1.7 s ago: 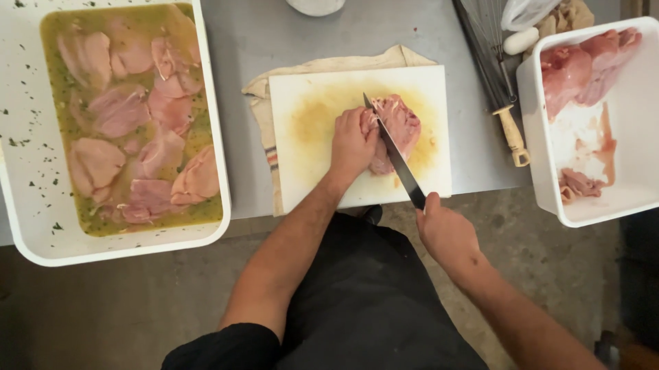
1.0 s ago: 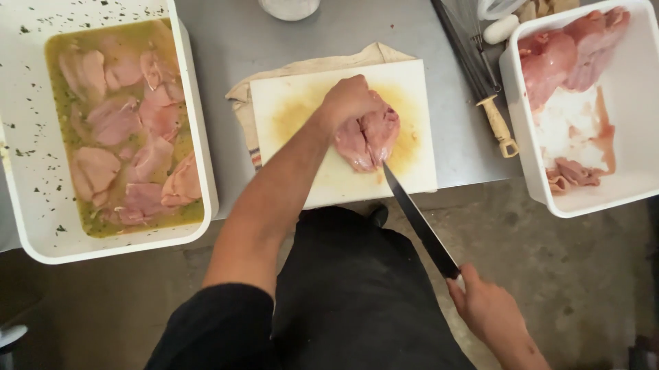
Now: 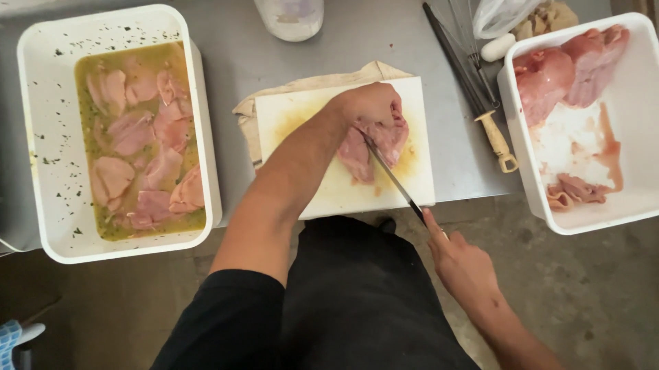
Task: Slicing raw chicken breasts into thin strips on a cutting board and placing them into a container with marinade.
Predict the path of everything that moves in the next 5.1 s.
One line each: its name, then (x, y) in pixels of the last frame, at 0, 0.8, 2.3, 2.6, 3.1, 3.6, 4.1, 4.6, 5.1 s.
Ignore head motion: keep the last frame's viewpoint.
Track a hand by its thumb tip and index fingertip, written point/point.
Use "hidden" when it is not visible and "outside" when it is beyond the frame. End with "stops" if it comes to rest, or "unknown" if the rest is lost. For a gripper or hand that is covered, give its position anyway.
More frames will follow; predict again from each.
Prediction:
large white-handled chef's knife: (408, 197) (413, 219) (461, 221) (463, 224) (469, 222) (500, 226) (533, 234) (596, 248) (648, 268)
thick raw chicken breast half: (389, 136) (360, 91) (287, 112) stops
tapered raw chicken breast half: (356, 156) (356, 156) (320, 145) (327, 159) (319, 139) (321, 147) stops
left hand: (384, 123)/(393, 124) (345, 88)/(356, 74) (347, 126)/(355, 122) (343, 124)/(354, 120) (348, 134)/(351, 134) (403, 152)/(411, 149) (404, 157)/(408, 154) (563, 174)/(564, 173) (581, 186)/(600, 182)
right hand: (436, 248)/(427, 214) (431, 264)/(428, 227) (469, 269)/(481, 234) (473, 273)/(483, 238) (479, 272)/(490, 237) (508, 274)/(521, 240) (540, 284)/(555, 249) (588, 295)/(612, 270) (627, 317)/outside

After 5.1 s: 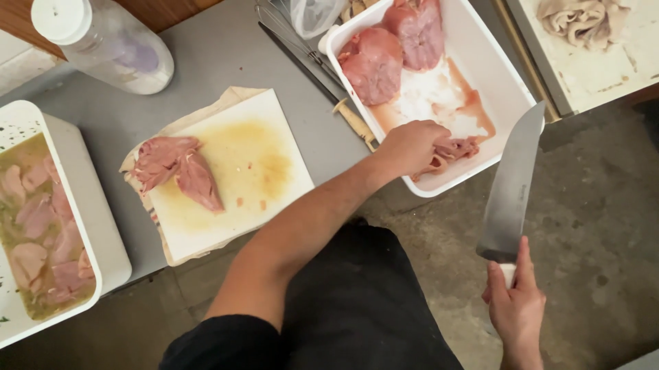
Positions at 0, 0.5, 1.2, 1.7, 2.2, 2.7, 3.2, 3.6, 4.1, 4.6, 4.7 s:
large white-handled chef's knife: (507, 213) (476, 186) (367, 190) (323, 167) (325, 165) (327, 185) (342, 212) (329, 244) (309, 266) (261, 257) (259, 259)
small chicken trimmings: (251, 203) (251, 203) (251, 203) (251, 203) (251, 203) (251, 203) (251, 203) (251, 203) (251, 203) (315, 184) (324, 181)
left hand: (427, 151)/(447, 141) (309, 162)/(312, 145) (205, 197)/(196, 172) (234, 215)/(231, 204) (230, 221)/(227, 211) (227, 218)/(230, 207) (222, 211)/(224, 193) (211, 222)/(213, 202) (227, 204)/(236, 186) (220, 200)/(218, 182) (220, 200)/(218, 182)
right hand: (495, 268)/(527, 239) (472, 248)/(498, 215) (389, 243)/(401, 213) (341, 201)/(361, 196) (346, 188)/(369, 184) (353, 204)/(372, 192) (355, 247)/(371, 246) (329, 286)/(349, 278) (290, 314)/(307, 311) (244, 296)/(260, 303) (243, 296)/(256, 309)

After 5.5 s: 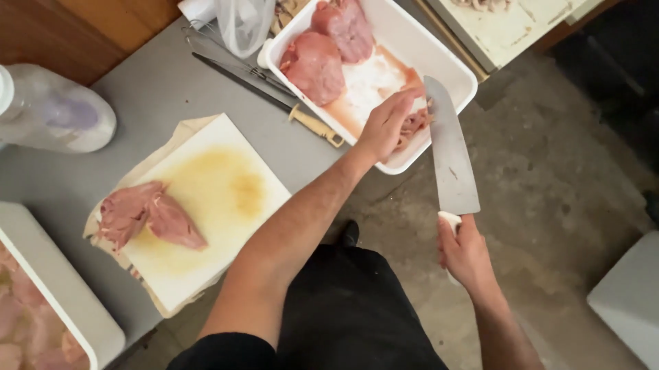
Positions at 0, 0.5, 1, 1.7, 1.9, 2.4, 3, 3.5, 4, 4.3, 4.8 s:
large white-handled chef's knife: (454, 175) (455, 170) (472, 188) (459, 186) (476, 177) (389, 173) (327, 218) (343, 210) (344, 223) (317, 246) (226, 240)
tapered raw chicken breast half: (175, 222) (175, 222) (175, 222) (175, 222) (175, 222) (175, 222) (245, 204) (230, 201) (237, 200) (242, 199) (235, 203)
left hand: (409, 97)/(421, 89) (416, 130)/(438, 108) (379, 76)/(397, 71) (414, 104)/(391, 75) (338, 132)/(322, 105) (149, 223)/(166, 235) (222, 221)/(225, 219) (220, 206)/(214, 189) (221, 211)/(228, 187) (230, 216)/(218, 183) (222, 216)/(214, 193)
right hand: (439, 219)/(442, 235) (447, 211)/(447, 227) (464, 240)/(464, 247) (451, 233)/(457, 240) (447, 234)/(458, 230) (392, 235)/(392, 228) (330, 281)/(329, 278) (354, 268)/(352, 269) (357, 277)/(358, 276) (330, 286)/(338, 290) (236, 276)/(246, 240)

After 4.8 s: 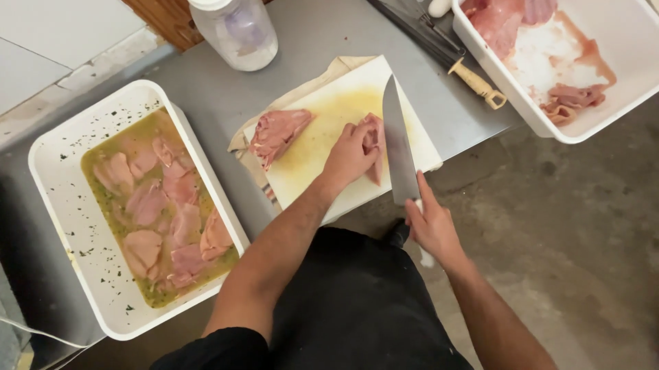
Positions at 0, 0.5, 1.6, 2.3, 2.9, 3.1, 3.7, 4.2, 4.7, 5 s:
large white-handled chef's knife: (403, 170) (391, 193) (385, 158) (393, 187) (401, 222) (416, 246) (382, 166) (383, 193) (409, 258) (391, 208)
left hand: (377, 153)/(373, 129) (370, 149)/(365, 127) (373, 143)/(365, 119) (411, 157)/(384, 121) (407, 155)/(385, 121) (382, 142)/(381, 124) (372, 140)/(364, 128) (398, 151)/(371, 121) (370, 136)/(372, 131) (339, 146)/(344, 140)
right hand: (411, 204)/(419, 174) (401, 222)/(405, 191) (391, 190)/(398, 167) (387, 213)/(406, 210) (406, 252)/(424, 243) (431, 277)/(434, 264) (381, 198)/(390, 203) (381, 216)/(394, 222) (422, 292)/(428, 285) (396, 246)/(407, 246)

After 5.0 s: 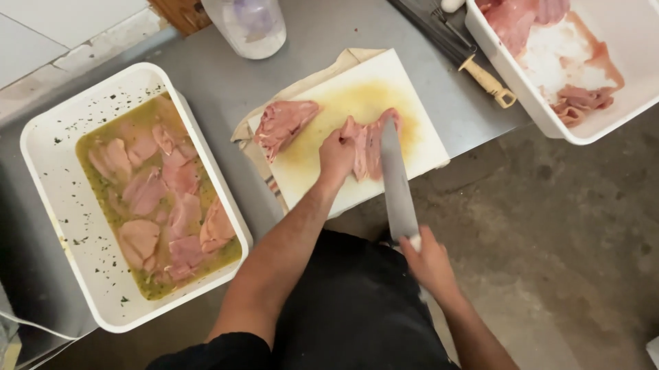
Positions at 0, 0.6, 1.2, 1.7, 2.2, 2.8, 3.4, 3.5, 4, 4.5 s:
large white-handled chef's knife: (399, 203) (378, 201) (374, 186) (402, 231) (451, 184) (491, 216) (442, 134) (441, 119) (435, 134) (420, 155)
tapered raw chicken breast half: (379, 144) (382, 138) (384, 140) (384, 140) (384, 140) (384, 154) (413, 145) stops
triangular raw chicken slice: (356, 144) (356, 144) (357, 148) (320, 153) (314, 154) (312, 157) stops
left hand: (348, 139)/(353, 133) (349, 138)/(350, 133) (348, 136)/(346, 131) (308, 123)/(313, 149) (316, 170)/(310, 144) (395, 141)/(400, 147) (428, 149)/(431, 128) (428, 160)/(426, 130) (432, 172)/(421, 131) (431, 171)/(420, 129)
right hand: (403, 242)/(414, 242) (376, 239)/(390, 236) (373, 222)/(385, 224) (405, 270)/(419, 272) (455, 225)/(461, 230) (492, 258)/(493, 266) (438, 165)/(448, 172) (433, 151)/(445, 156) (428, 156)/(437, 167) (413, 181)/(427, 188)

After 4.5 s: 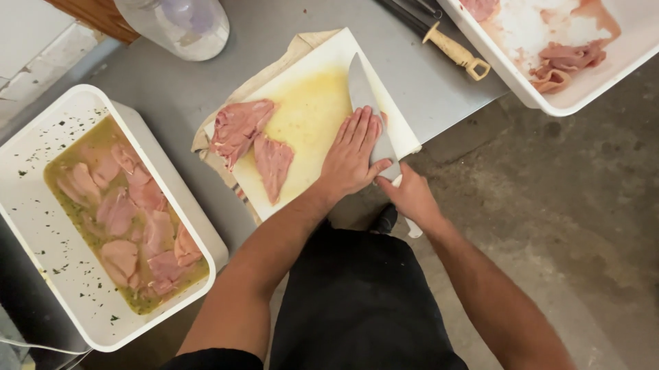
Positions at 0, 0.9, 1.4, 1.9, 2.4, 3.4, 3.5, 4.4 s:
large white-handled chef's knife: (381, 146) (380, 211) (408, 251) (350, 167) (359, 212) (403, 139) (400, 125) (388, 145)
tapered raw chicken breast half: (366, 136) (368, 139) (357, 150) (354, 147) (354, 147) (354, 147) (354, 147) (362, 144)
narrow raw chicken strip: hidden hidden (330, 141) (316, 144) (310, 145) (307, 106) (311, 111) (311, 111)
left hand: (393, 164)/(376, 119) (394, 169)/(374, 123) (326, 142)/(340, 135) (316, 128)/(317, 127) (308, 130)/(310, 131) (316, 115)/(308, 93) (335, 126)/(331, 102) (398, 165)/(375, 120)
right hand: (375, 176)/(394, 179) (381, 240)/(399, 229) (416, 286)/(425, 273) (354, 196)/(368, 201) (365, 250)/(382, 251) (396, 169)/(405, 178) (392, 156)/(406, 162) (385, 175)/(395, 181)

